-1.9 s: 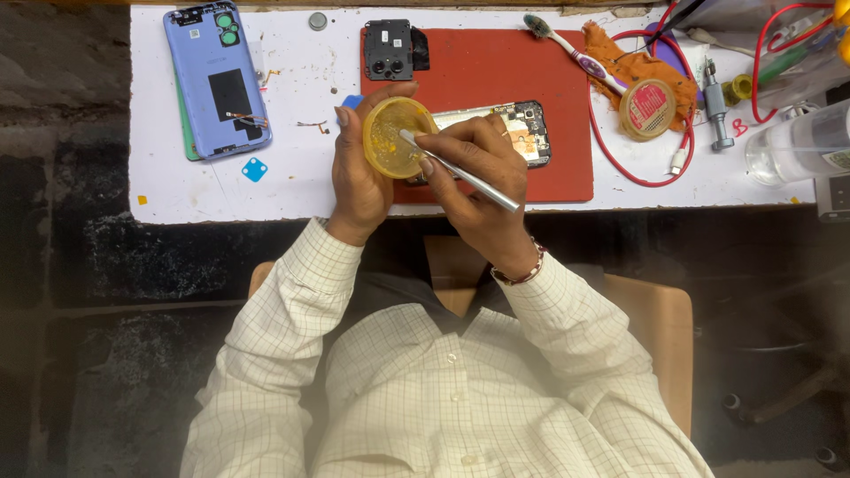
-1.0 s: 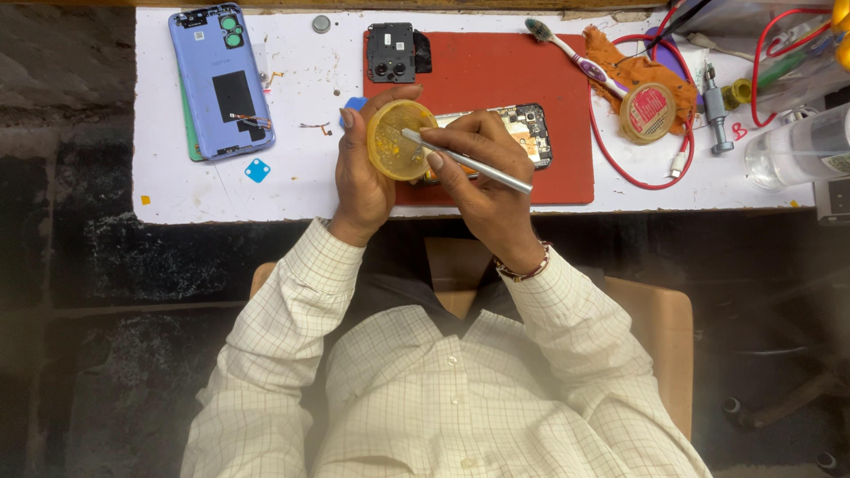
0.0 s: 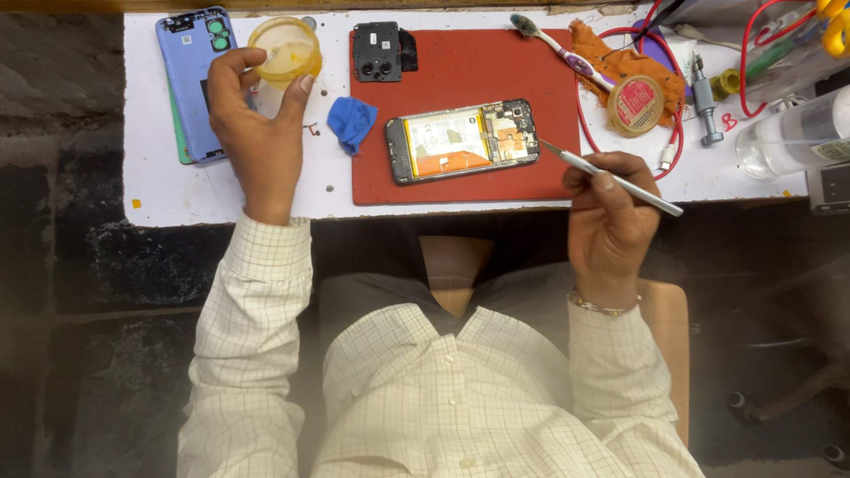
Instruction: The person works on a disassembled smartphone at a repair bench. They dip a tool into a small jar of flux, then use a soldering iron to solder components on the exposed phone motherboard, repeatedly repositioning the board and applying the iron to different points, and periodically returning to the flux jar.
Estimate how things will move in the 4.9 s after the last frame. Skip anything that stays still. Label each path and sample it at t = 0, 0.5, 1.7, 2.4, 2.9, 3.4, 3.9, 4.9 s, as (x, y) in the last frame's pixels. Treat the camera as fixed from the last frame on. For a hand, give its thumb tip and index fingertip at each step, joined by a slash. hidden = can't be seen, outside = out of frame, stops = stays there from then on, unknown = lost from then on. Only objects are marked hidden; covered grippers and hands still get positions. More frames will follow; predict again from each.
small yellow flux jar: (284, 52) (307, 78) stops
silver craft knife: (614, 179) (622, 205) (543, 211) (540, 207) (540, 207) (539, 207) (575, 205) (559, 191)
left hand: (312, 82)/(266, 61) (362, 116)/(315, 65) (464, 199)/(460, 128) (464, 198)/(460, 128) (465, 198)/(461, 128) (465, 198)/(461, 129) (463, 195)/(457, 125) (482, 139)/(476, 143)
right hand: (602, 179)/(602, 161) (604, 199)/(612, 184) (524, 195)/(533, 186) (523, 193)/(530, 183) (523, 194)/(530, 184) (523, 193)/(530, 184) (554, 186)/(563, 178) (544, 176)/(554, 167)

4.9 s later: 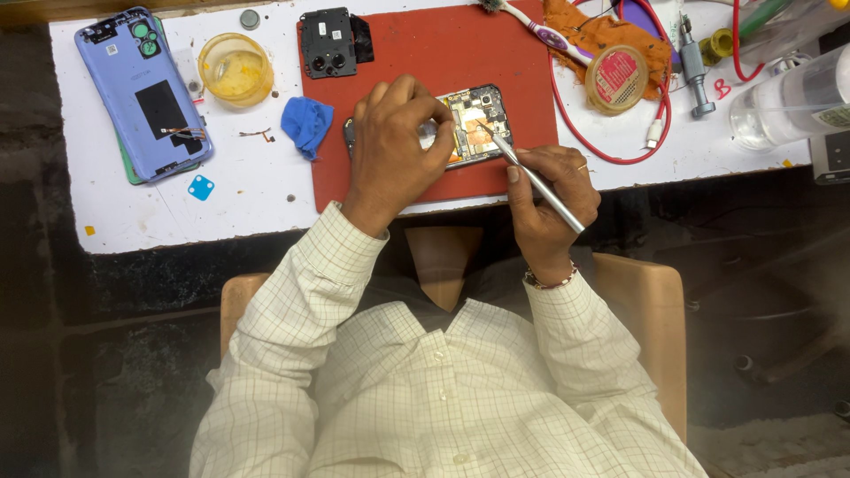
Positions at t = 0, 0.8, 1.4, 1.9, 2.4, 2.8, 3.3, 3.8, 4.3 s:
silver craft knife: (531, 178) (489, 110) (481, 103) (536, 160) (508, 167) stops
left hand: (448, 125)/(442, 129) (453, 114)/(446, 114) (451, 114)/(443, 119) (446, 110)/(442, 117) stops
right hand: (514, 162)/(524, 152) (460, 115)/(461, 93) (467, 100)/(459, 84) (528, 156)/(541, 135) (499, 159)/(505, 145) (494, 155)/(501, 142) stops

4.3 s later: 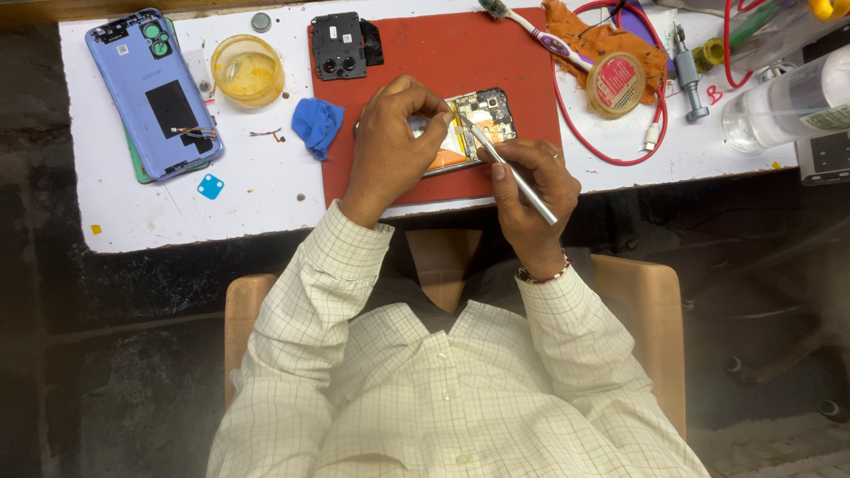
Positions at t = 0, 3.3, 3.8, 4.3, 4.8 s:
silver craft knife: (507, 166) (566, 69) stops
dark-handled soldering iron: hidden hidden (668, 200) (478, 160) (460, 173)
left hand: (446, 115)/(442, 122) (485, 225)/(476, 200) (441, 165)/(420, 123) (489, 177)/(499, 178) (474, 200)/(477, 196)
right hand: (493, 160)/(499, 149) outside (661, 239)/(670, 201) (462, 280)/(471, 204) (633, 172)/(617, 123)

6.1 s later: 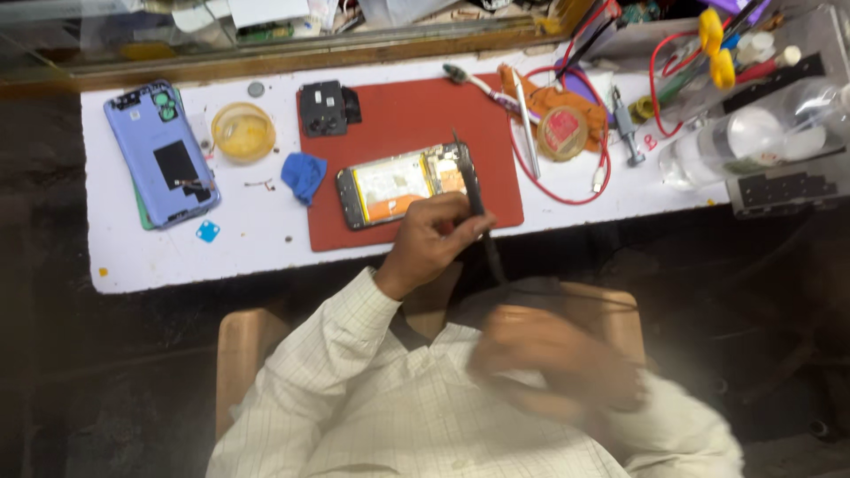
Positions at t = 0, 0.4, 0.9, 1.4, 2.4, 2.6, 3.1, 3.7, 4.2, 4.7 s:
dark-handled soldering iron: (475, 202) (532, 254) (576, 208) (514, 178) (495, 177) (494, 176) (492, 176) (490, 190) (469, 200) (468, 198)
left hand: (489, 220)/(480, 225) (534, 273)/(547, 277) (420, 197)/(397, 149) (421, 220)/(393, 144) (407, 172)/(395, 145) (409, 172)/(395, 145) (412, 173)/(390, 146) (411, 173)/(396, 148) (415, 184)/(399, 149) (415, 189)/(405, 149)
right hand: (498, 387)/(494, 375) (498, 333)/(525, 236) (579, 227)/(557, 195) (469, 202)/(491, 152) (452, 203)/(471, 157) (451, 205)/(470, 157) (448, 205)/(467, 157) (455, 186)/(470, 173) (439, 194)/(446, 190) (437, 196)/(443, 189)

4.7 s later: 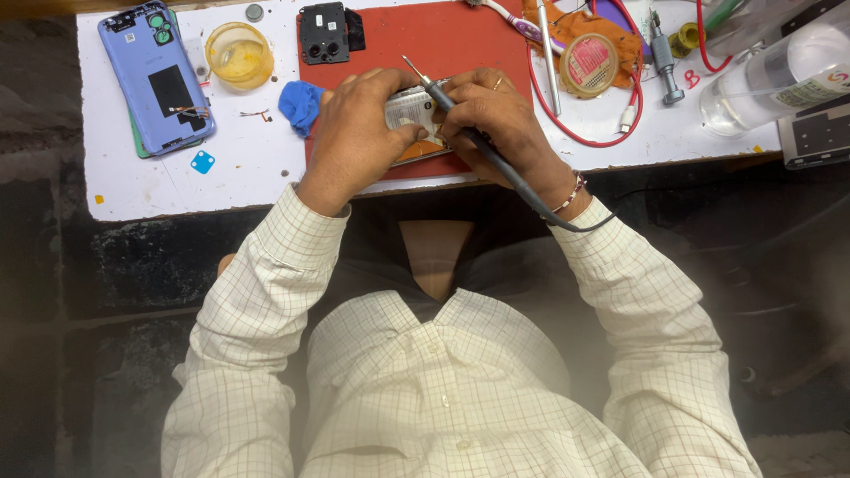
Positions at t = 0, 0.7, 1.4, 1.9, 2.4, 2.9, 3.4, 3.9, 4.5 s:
dark-handled soldering iron: (478, 139) (494, 132) (484, 136) (478, 136) (492, 129) (521, 119) (518, 117) (514, 116) (511, 116)
right hand: (445, 139)/(450, 127) (453, 128)/(467, 113) (447, 131)/(456, 127) (447, 131)/(452, 125) (455, 127)/(467, 115) (485, 106)/(501, 83) (476, 101)/(497, 81) (475, 100)/(492, 79) (463, 108)/(487, 80)

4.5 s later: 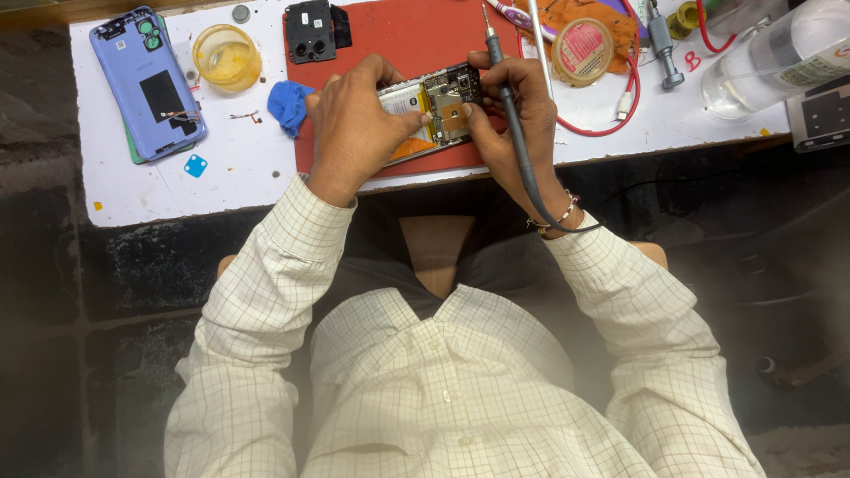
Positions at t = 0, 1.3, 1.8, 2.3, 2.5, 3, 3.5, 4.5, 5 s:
dark-handled soldering iron: (511, 112) (506, 186) (508, 183) (483, 191) stops
right hand: (462, 104)/(487, 75) (473, 158)/(484, 144) (471, 145)/(481, 132) (455, 150)/(464, 140) stops

